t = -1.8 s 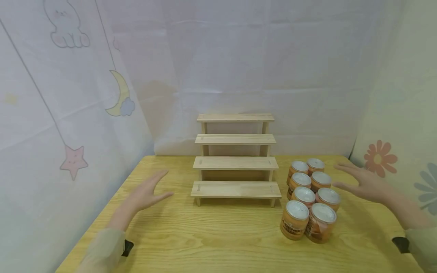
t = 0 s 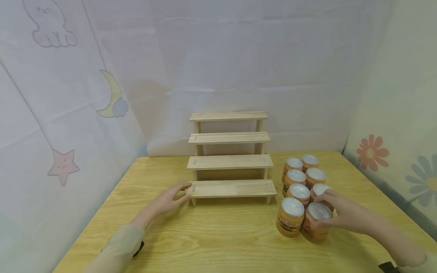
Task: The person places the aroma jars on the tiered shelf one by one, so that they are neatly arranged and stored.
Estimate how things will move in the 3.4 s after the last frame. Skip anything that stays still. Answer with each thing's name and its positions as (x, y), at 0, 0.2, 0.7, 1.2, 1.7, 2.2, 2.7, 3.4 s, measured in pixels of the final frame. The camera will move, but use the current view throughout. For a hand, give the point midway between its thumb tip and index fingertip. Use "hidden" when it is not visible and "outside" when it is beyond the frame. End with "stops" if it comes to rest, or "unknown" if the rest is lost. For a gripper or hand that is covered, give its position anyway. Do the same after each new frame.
orange aroma jar with silver lid: (317, 222) (317, 223) (316, 221) (318, 224) (324, 199) (304, 172) (280, 145) (248, 118)
right hand: (307, 214) (307, 215) (307, 213) (308, 217) (318, 188) (297, 164) (274, 134) (243, 108)

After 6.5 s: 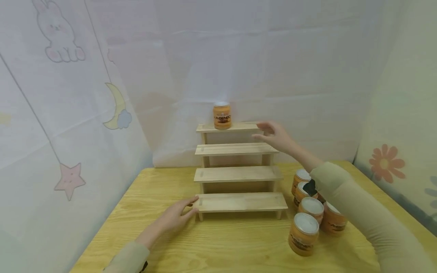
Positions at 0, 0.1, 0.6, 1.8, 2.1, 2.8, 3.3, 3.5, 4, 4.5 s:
orange aroma jar with silver lid: (303, 234) (303, 234) (303, 234) (304, 235) (305, 240) (305, 242) (305, 242) (304, 242) (304, 212) (293, 180)
right hand: (249, 131) (253, 135) (275, 164) (293, 224) (293, 228) (294, 234) (294, 233) (296, 233) (296, 203) (287, 171)

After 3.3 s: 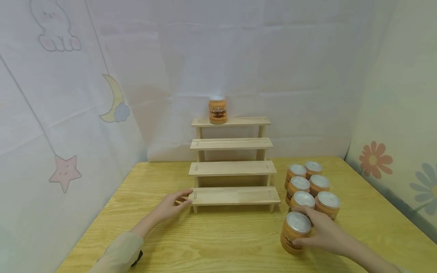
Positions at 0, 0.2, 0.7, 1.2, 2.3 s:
orange aroma jar with silver lid: (296, 233) (295, 233) (295, 204) (286, 173) (259, 121)
right hand: (286, 225) (287, 224) (288, 195) (280, 165) (253, 111)

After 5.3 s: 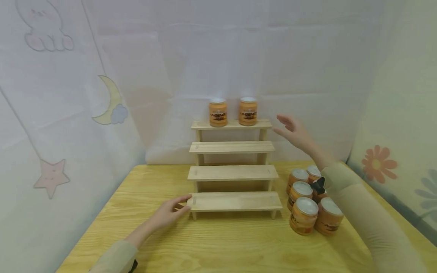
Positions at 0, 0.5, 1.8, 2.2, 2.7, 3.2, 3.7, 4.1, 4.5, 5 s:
orange aroma jar with silver lid: (304, 215) (304, 215) (305, 216) (302, 216) (300, 218) (299, 219) (298, 219) (299, 220) (302, 223) (303, 200)
right hand: (270, 122) (280, 148) (293, 208) (295, 211) (290, 208) (292, 209) (289, 212) (291, 213) (294, 214) (295, 190)

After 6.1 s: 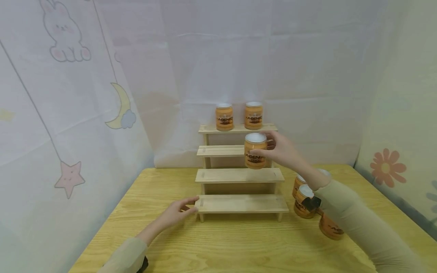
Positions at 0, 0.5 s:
orange aroma jar with silver lid: (255, 151) (239, 141)
right hand: (249, 142) (235, 132)

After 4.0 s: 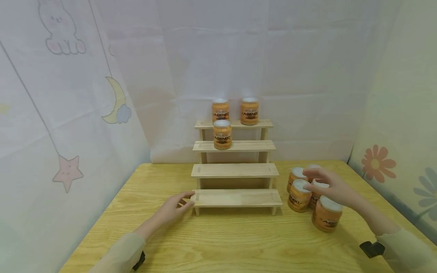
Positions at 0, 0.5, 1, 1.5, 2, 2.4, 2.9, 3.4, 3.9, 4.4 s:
orange aroma jar with silver lid: (327, 214) (327, 214) (325, 214) (323, 214) (322, 214) (320, 214) (323, 204) (309, 180) (284, 151) (262, 139)
right hand: (299, 179) (317, 196) (316, 200) (318, 201) (315, 205) (316, 205) (318, 195) (306, 169) (280, 143) (257, 129)

